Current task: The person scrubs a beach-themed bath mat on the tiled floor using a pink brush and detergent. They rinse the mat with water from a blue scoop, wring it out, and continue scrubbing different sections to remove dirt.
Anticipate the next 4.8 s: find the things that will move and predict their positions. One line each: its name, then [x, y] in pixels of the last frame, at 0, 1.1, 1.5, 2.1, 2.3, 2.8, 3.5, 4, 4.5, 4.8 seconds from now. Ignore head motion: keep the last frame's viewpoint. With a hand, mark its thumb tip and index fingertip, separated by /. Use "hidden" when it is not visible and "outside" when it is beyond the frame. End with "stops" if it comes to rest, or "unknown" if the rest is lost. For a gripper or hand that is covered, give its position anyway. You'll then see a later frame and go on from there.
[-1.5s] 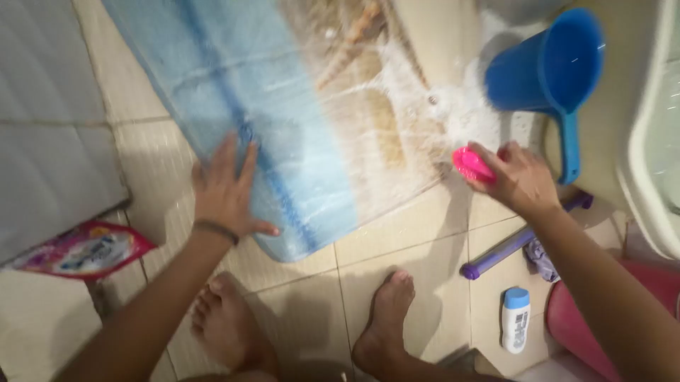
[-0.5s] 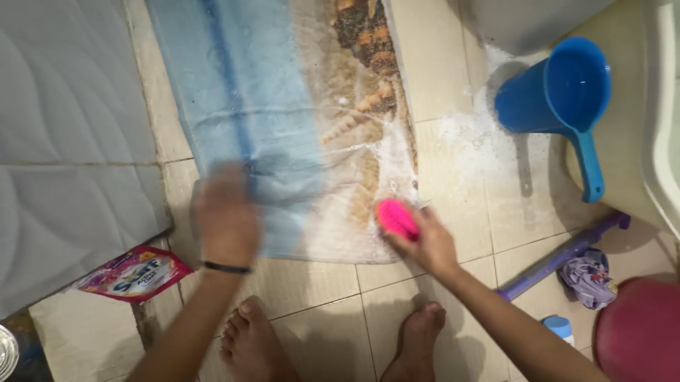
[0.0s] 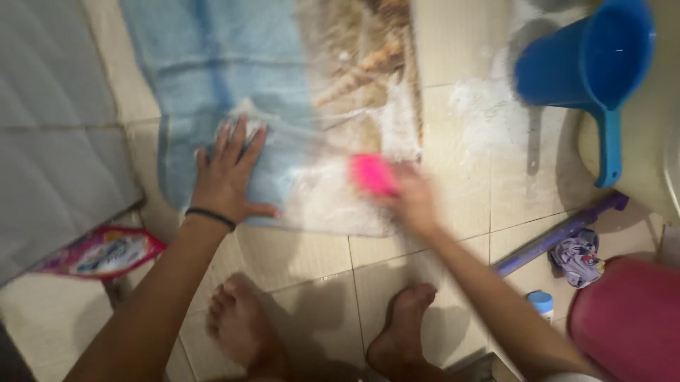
beach-print bath mat: [278, 85] [281, 96] [281, 96] [286, 72] [290, 69] [286, 64] [298, 69] [290, 70] [285, 60] [295, 70]
pink scrub brush: [374, 175] [406, 234] [376, 171] [426, 106] [422, 129] [425, 146] [463, 138] [392, 100] [380, 123] [461, 147]
left hand: [277, 219]/[262, 131] [257, 232]/[254, 136] [249, 231]/[249, 133] [253, 149]/[246, 116] [253, 151]/[239, 125] [238, 196]/[249, 189] [231, 202]/[237, 189] [226, 202]/[230, 188] [229, 202]/[232, 187] [238, 199]/[239, 186]
right hand: [371, 193]/[378, 176] [401, 245]/[380, 218] [366, 189]/[371, 156] [429, 89]/[414, 96] [419, 110]/[409, 124] [418, 137]/[429, 135] [436, 146]/[465, 117] [367, 112]/[383, 82] [371, 141]/[381, 125] [459, 168]/[475, 133]

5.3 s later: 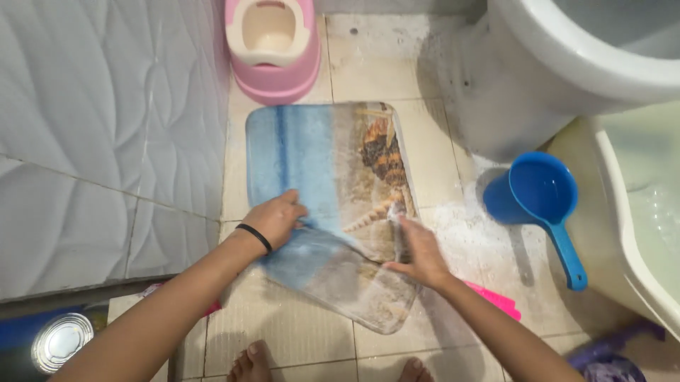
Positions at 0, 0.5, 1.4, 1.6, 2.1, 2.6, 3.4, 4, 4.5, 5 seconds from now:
beach-print bath mat: [331, 202] [367, 160] [361, 192] [361, 193] [372, 206] [382, 195] [333, 208] [336, 198] [356, 202] [357, 195]
pink scrub brush: [495, 301] [495, 301] [495, 301] [495, 301] [495, 301] [495, 301] [458, 290] [376, 196] [408, 205] [393, 200]
left hand: [299, 224]/[302, 219] [335, 225]/[346, 152] [422, 220]/[418, 200] [419, 241]/[416, 218] [353, 234]/[330, 215] [313, 208]/[309, 206] [295, 222]/[249, 226] [277, 219]/[249, 216] [295, 228]/[271, 214] [302, 233]/[281, 227]
right hand: [389, 262]/[401, 220] [415, 174]/[414, 162] [385, 201]/[395, 196] [398, 211]/[403, 209] [425, 203]/[429, 207] [450, 144]/[437, 147] [442, 297]/[460, 270] [376, 211]/[386, 189] [392, 210]/[410, 210] [391, 213]/[401, 221]

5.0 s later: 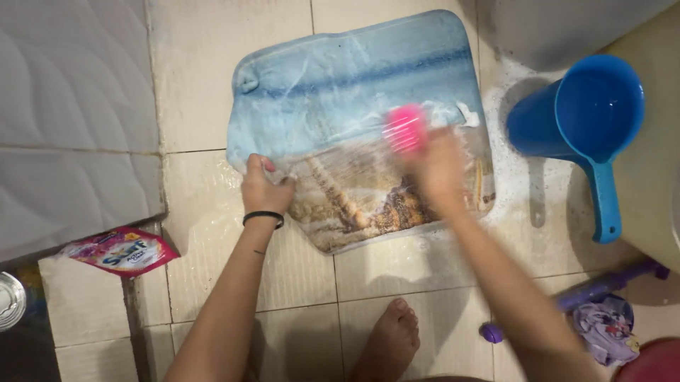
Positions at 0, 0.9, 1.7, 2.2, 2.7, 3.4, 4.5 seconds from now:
beach-print bath mat: [361, 129] [357, 133] [357, 133] [345, 135] [341, 119] stops
pink scrub brush: [405, 132] [444, 169] [471, 166] [448, 171] [382, 143] [370, 141] [507, 219]
left hand: [292, 177]/[266, 170] [298, 193]/[277, 177] [297, 195]/[275, 178] [271, 185]/[249, 171] [319, 216]/[283, 135] stops
right hand: [402, 154]/[414, 162] [432, 190]/[456, 179] [459, 183]/[472, 169] [443, 182]/[447, 178] [378, 156]/[389, 151] [372, 145]/[381, 161] [490, 233]/[533, 204]

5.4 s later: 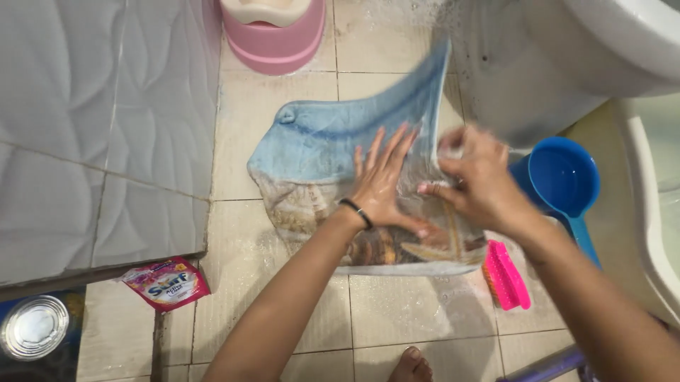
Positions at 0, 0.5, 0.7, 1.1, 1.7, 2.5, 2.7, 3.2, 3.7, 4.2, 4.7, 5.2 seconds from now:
beach-print bath mat: [361, 180] [333, 184] [338, 185] [347, 188] [344, 193] [370, 181] [367, 182] [386, 193] [381, 182] [400, 202] [405, 192] [413, 178]
left hand: [421, 236]/[413, 133] [431, 182]/[425, 174] [435, 190]/[431, 185] [386, 202]/[381, 157] [353, 233]/[352, 159] [431, 190]/[414, 165] [428, 194]/[409, 168] [366, 227]/[360, 172] [373, 239]/[383, 145] [428, 197]/[406, 148] [442, 188]/[422, 146] [441, 221]/[393, 142]
right hand: [426, 194]/[442, 177] [413, 140]/[422, 148] [425, 161]/[429, 161] [446, 169]/[475, 153] [390, 210]/[391, 190] [384, 150]/[408, 152] [394, 150]/[411, 155] [448, 177]/[461, 161] [405, 190]/[390, 159] [402, 188]/[425, 104] [398, 172]/[412, 145] [431, 168]/[447, 144]

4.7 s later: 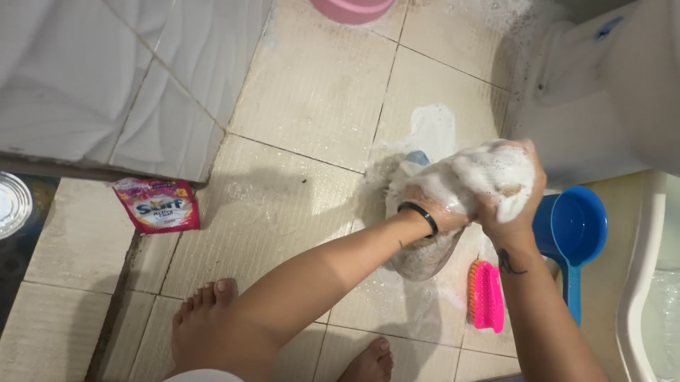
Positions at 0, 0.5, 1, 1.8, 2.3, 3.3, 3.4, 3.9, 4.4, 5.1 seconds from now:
beach-print bath mat: [452, 202] [471, 191] [463, 221] [439, 227] [430, 217] [444, 224] [446, 226] [455, 160] [402, 163] [395, 161]
blue water scoop: [572, 226] [572, 226] [572, 226] [572, 226] [572, 226] [572, 226] [572, 226] [572, 226] [572, 226] [603, 249]
left hand: [488, 212]/[483, 161] [478, 245]/[462, 147] [419, 179]/[442, 185] [449, 209]/[416, 195] [466, 216]/[454, 197] [490, 224]/[473, 197] [482, 201]/[464, 186] outside [305, 73]/[274, 14] [391, 217]/[390, 214]
right hand: [469, 180]/[493, 158] [507, 189]/[538, 172] [522, 211]/[533, 209] [496, 237]/[501, 197] [465, 175]/[465, 166] [500, 222]/[506, 203] [486, 227]/[494, 209] [619, 235]/[616, 234] [565, 198]/[576, 185] [564, 267]/[554, 277]

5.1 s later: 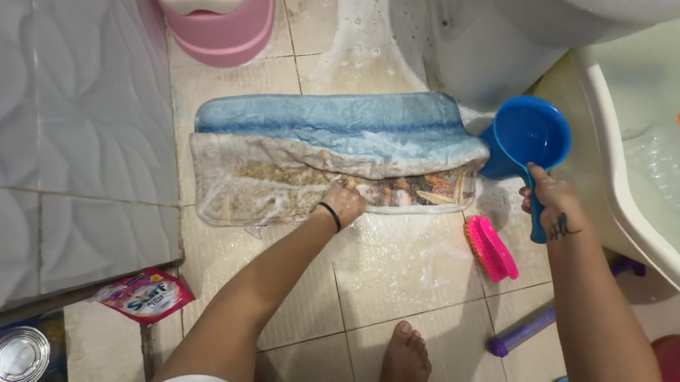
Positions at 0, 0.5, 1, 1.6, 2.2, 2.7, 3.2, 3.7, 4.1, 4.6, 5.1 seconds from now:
beach-print bath mat: [335, 159] [335, 184] [333, 177] [333, 177] [333, 177] [333, 177] [333, 177] [332, 179] [322, 190] stops
blue water scoop: [526, 138] [509, 134] [439, 144] [413, 148] [339, 156] [323, 153] [373, 118] [507, 143] [529, 148] [502, 163] [448, 150]
left hand: [353, 207]/[353, 205] [386, 225]/[387, 193] [399, 195]/[389, 163] [309, 220]/[292, 186] [318, 237]/[298, 203] [306, 200]/[272, 180] [282, 182]/[250, 157] [355, 262]/[356, 226] [337, 272]/[342, 267] [409, 261]/[413, 224] [427, 210]/[417, 191]
right hand: [528, 167]/[526, 181] [515, 179]/[515, 189] [455, 180]/[465, 198] [431, 182]/[446, 196] [359, 189]/[384, 193] [341, 191]/[369, 192] [388, 156]/[393, 170] [537, 174]/[531, 192] [542, 186]/[544, 213] [518, 206]/[539, 220] [462, 193]/[490, 198]

